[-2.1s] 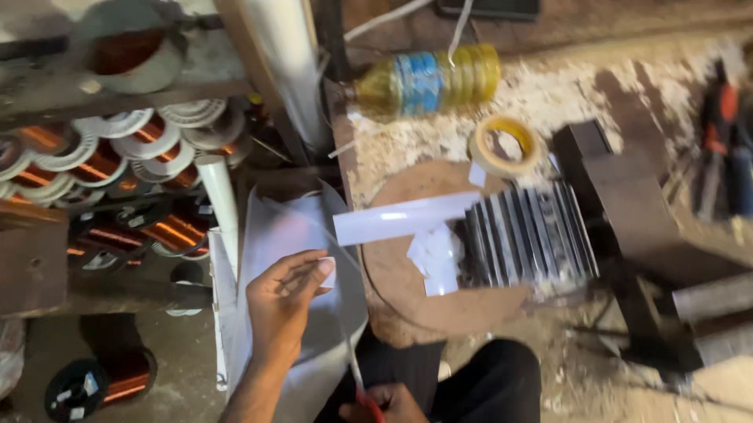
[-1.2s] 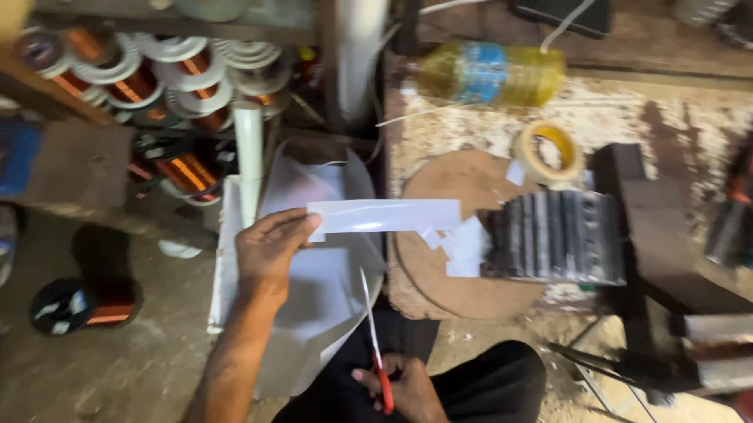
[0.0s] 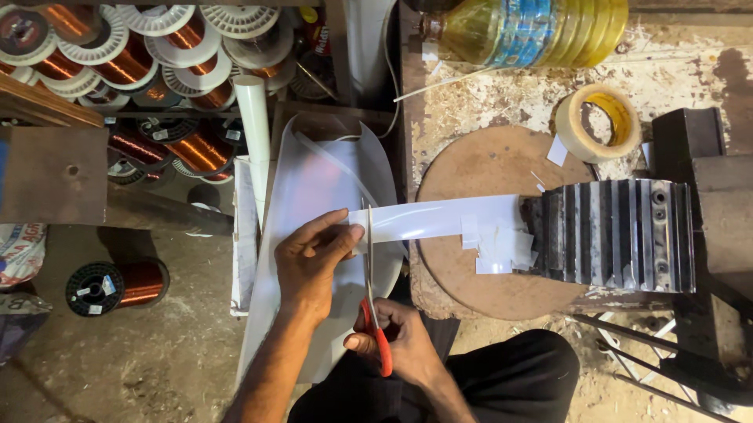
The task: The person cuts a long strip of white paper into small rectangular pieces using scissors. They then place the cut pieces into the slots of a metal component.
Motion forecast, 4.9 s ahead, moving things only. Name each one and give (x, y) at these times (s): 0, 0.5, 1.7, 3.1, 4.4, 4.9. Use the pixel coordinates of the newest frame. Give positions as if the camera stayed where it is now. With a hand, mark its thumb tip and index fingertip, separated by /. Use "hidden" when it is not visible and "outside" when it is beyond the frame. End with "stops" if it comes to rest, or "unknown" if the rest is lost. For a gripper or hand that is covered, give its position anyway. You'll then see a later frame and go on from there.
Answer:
red-handled scissors: (371, 298) (372, 299) (357, 345) (397, 374) outside (435, 409)
long white paper strip: (435, 217) (435, 217) (440, 216) (499, 268) (582, 387) (549, 336)
small white paper rectangle: (358, 233) (357, 233) (466, 269) (380, 275) (438, 376) (439, 368)
left hand: (354, 235)/(345, 217) (355, 236)/(344, 215) (471, 261)/(467, 249) (373, 275)/(363, 254) (434, 376)/(425, 338) (433, 372)/(425, 333)
right hand: (348, 343)/(361, 334) (346, 339)/(367, 338) (349, 390)/(382, 384) outside/(393, 409) outside outside

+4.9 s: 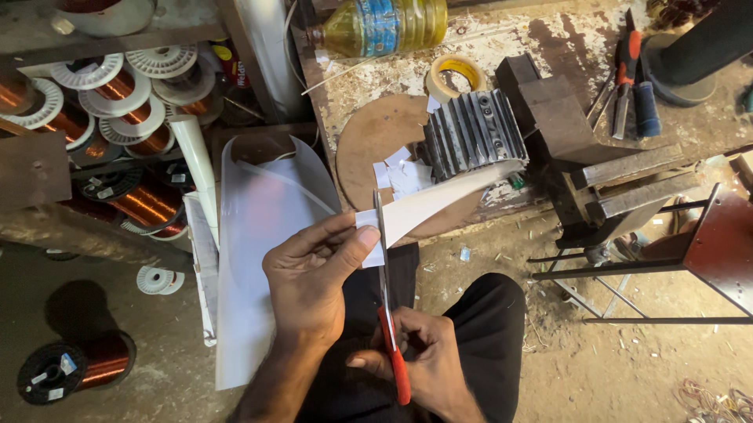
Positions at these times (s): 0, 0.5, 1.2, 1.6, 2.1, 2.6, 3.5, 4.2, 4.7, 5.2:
red-handled scissors: (386, 303) (368, 308) (483, 311) (552, 320) (570, 306) (571, 303) (430, 337) (422, 326) (422, 324) (401, 331)
long white paper strip: (438, 200) (444, 234) (458, 289) (500, 314) (514, 292) (518, 290) (502, 266) (493, 258) (457, 230) (474, 293)
small white paper rectangle: (368, 240) (347, 244) (374, 281) (389, 220) (405, 286) (441, 290) (425, 269) (418, 264) (418, 263) (393, 269)
left hand: (364, 242)/(353, 218) (348, 240)/(342, 237) (371, 269)/(363, 279) (386, 218)/(383, 210) (400, 279)/(399, 269) (438, 285)/(432, 272) (421, 269)/(416, 244) (414, 269)/(408, 240) (417, 267)/(406, 235) (393, 262)/(386, 266)
right hand: (357, 364)/(384, 352) (365, 373)/(379, 370) (434, 315)/(439, 295) (490, 317)/(498, 312) (503, 295)/(509, 290) (510, 291)/(513, 283) (405, 397)/(407, 353) (387, 378)/(411, 364) (387, 372)/(415, 369) (376, 386)/(394, 375)

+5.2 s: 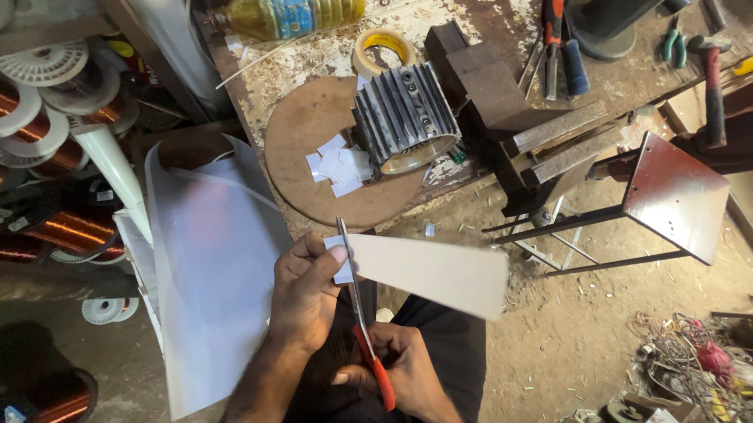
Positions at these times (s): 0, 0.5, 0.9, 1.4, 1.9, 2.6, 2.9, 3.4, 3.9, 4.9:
red-handled scissors: (361, 320) (419, 295) (506, 273) (522, 276) (513, 271) (403, 331) (388, 321) (388, 319) (387, 316) (468, 289)
long white paper strip: (424, 270) (376, 243) (454, 281) (467, 275) (461, 273) (443, 251) (442, 248) (443, 244) (437, 236) (407, 288)
small white paper rectangle: (339, 260) (302, 247) (339, 235) (364, 257) (391, 276) (376, 262) (372, 258) (375, 257) (374, 257) (346, 286)
left hand: (338, 253)/(331, 258) (304, 244)/(298, 250) (335, 243)/(330, 233) (358, 254)/(352, 243) (386, 275)/(381, 261) (370, 260)/(364, 239) (368, 260)/(360, 236) (372, 261)/(363, 234) (370, 261)/(361, 235) (346, 278)/(343, 280)
right hand: (341, 379)/(360, 364) (370, 360)/(382, 325) (441, 283)/(449, 275) (458, 281)/(466, 274) (450, 278)/(456, 271) (390, 399)/(380, 361) (364, 393)/(374, 350) (356, 382)/(386, 360) (355, 373)/(381, 361) (413, 315)/(418, 297)

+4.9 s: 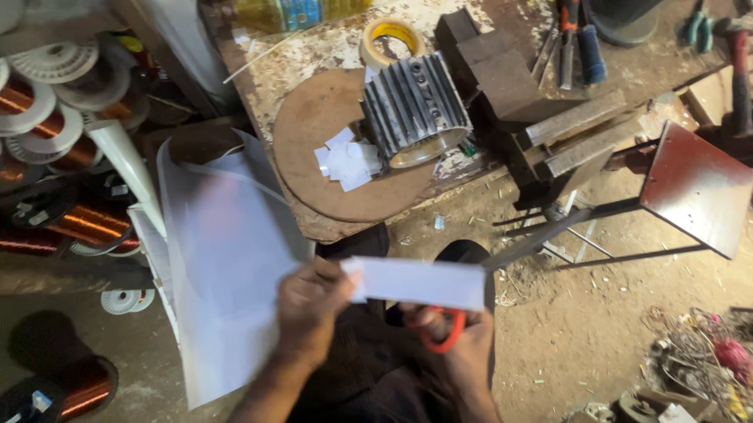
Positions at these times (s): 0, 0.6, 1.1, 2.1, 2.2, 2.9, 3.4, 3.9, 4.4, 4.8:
red-handled scissors: (476, 282) (490, 273) (514, 266) (389, 327) (385, 324) (379, 317) (380, 315) (369, 324) (439, 297) (500, 293)
long white paper strip: (414, 282) (433, 285) (448, 263) (424, 245) (423, 243) (415, 234) (408, 227) (418, 249) (384, 261) (434, 304)
small white paper rectangle: (353, 280) (325, 177) (381, 279) (364, 262) (364, 259) (357, 255) (359, 256) (347, 262) (327, 269) (345, 219)
left hand: (352, 271)/(349, 274) (336, 175)/(319, 153) (376, 274)/(377, 261) (357, 263)/(351, 246) (357, 262)/(349, 245) (353, 261)/(343, 232) (354, 262)/(344, 234) (350, 256)/(341, 260) (332, 264)/(319, 268) (341, 220)/(337, 212)
right hand: (421, 309)/(425, 290) (438, 289)/(441, 292) (448, 267)/(455, 264) (367, 399)/(374, 355) (361, 398)/(371, 356) (350, 383)/(376, 361) (350, 376)/(379, 365) (349, 387)/(371, 373) (378, 350)/(396, 313) (438, 309)/(443, 298)

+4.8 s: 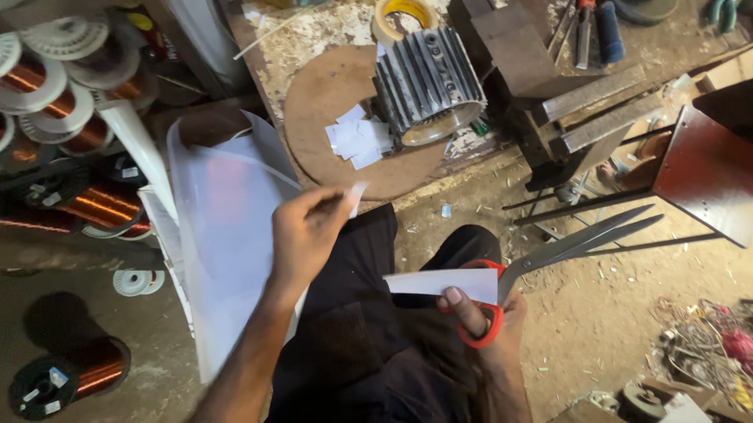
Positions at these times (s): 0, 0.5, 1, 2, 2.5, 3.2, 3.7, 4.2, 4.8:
red-handled scissors: (512, 274) (535, 255) (522, 251) (415, 312) (404, 303) (405, 303) (389, 314) (478, 280) (505, 271)
long white paper strip: (444, 284) (476, 253) (466, 252) (447, 234) (442, 229) (439, 223) (414, 262) (407, 285) (444, 275)
small white paper rectangle: (355, 197) (381, 238) (413, 254) (399, 241) (391, 238) (390, 240) (370, 247) (367, 271) (356, 214)
left hand: (351, 199)/(347, 191) (373, 239)/(371, 225) (410, 250)/(407, 237) (393, 241)/(385, 221) (388, 242)/(380, 217) (389, 241)/(377, 212) (370, 239)/(363, 244) (365, 270)/(362, 266) (350, 214)/(351, 202)
right hand: (448, 289)/(453, 278) (487, 264)/(486, 258) (476, 261)/(477, 252) (387, 371)/(399, 340) (374, 362)/(403, 346) (378, 357)/(400, 348) (368, 372)/(394, 363) (426, 289)/(436, 287) (460, 283)/(470, 278)

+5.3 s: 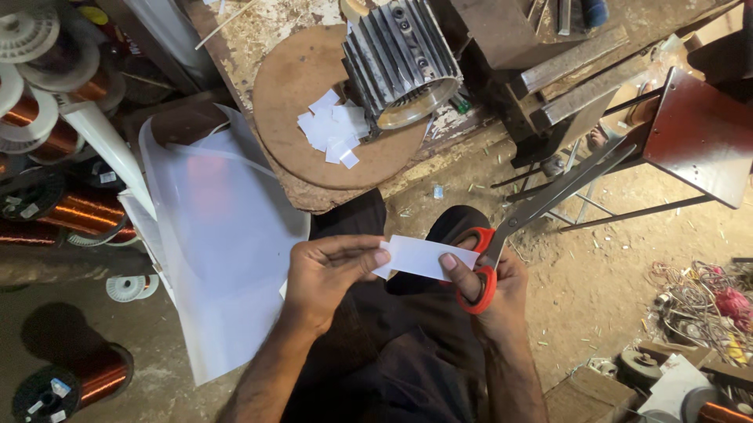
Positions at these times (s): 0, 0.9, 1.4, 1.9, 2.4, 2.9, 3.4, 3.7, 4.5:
red-handled scissors: (500, 239) (409, 294) (381, 293) (384, 291) (383, 286) (370, 298) (463, 250) (488, 253) (491, 223)
long white paper strip: (432, 258) (415, 225) (406, 219) (403, 217) (401, 209) (389, 247) (381, 264) (419, 254) (416, 249)
small white paper rectangle: (385, 261) (375, 234) (368, 230) (364, 231) (364, 229) (346, 237) (347, 259) (339, 181) (380, 257)
left hand: (380, 255)/(381, 241) (367, 234)/(363, 219) (360, 234)/(354, 214) (359, 235)/(350, 213) (358, 234)/(350, 211) (349, 229)/(335, 237) (346, 260)/(342, 254) (330, 187)/(327, 179) (378, 249)/(378, 238)
right hand: (447, 259)/(455, 253) (398, 363)/(382, 307) (358, 365)/(370, 324) (356, 355)/(381, 332) (357, 345)/(379, 331) (354, 361)/(379, 350) (411, 280)/(422, 259) (438, 264)/(448, 257) (440, 251)/(450, 240)

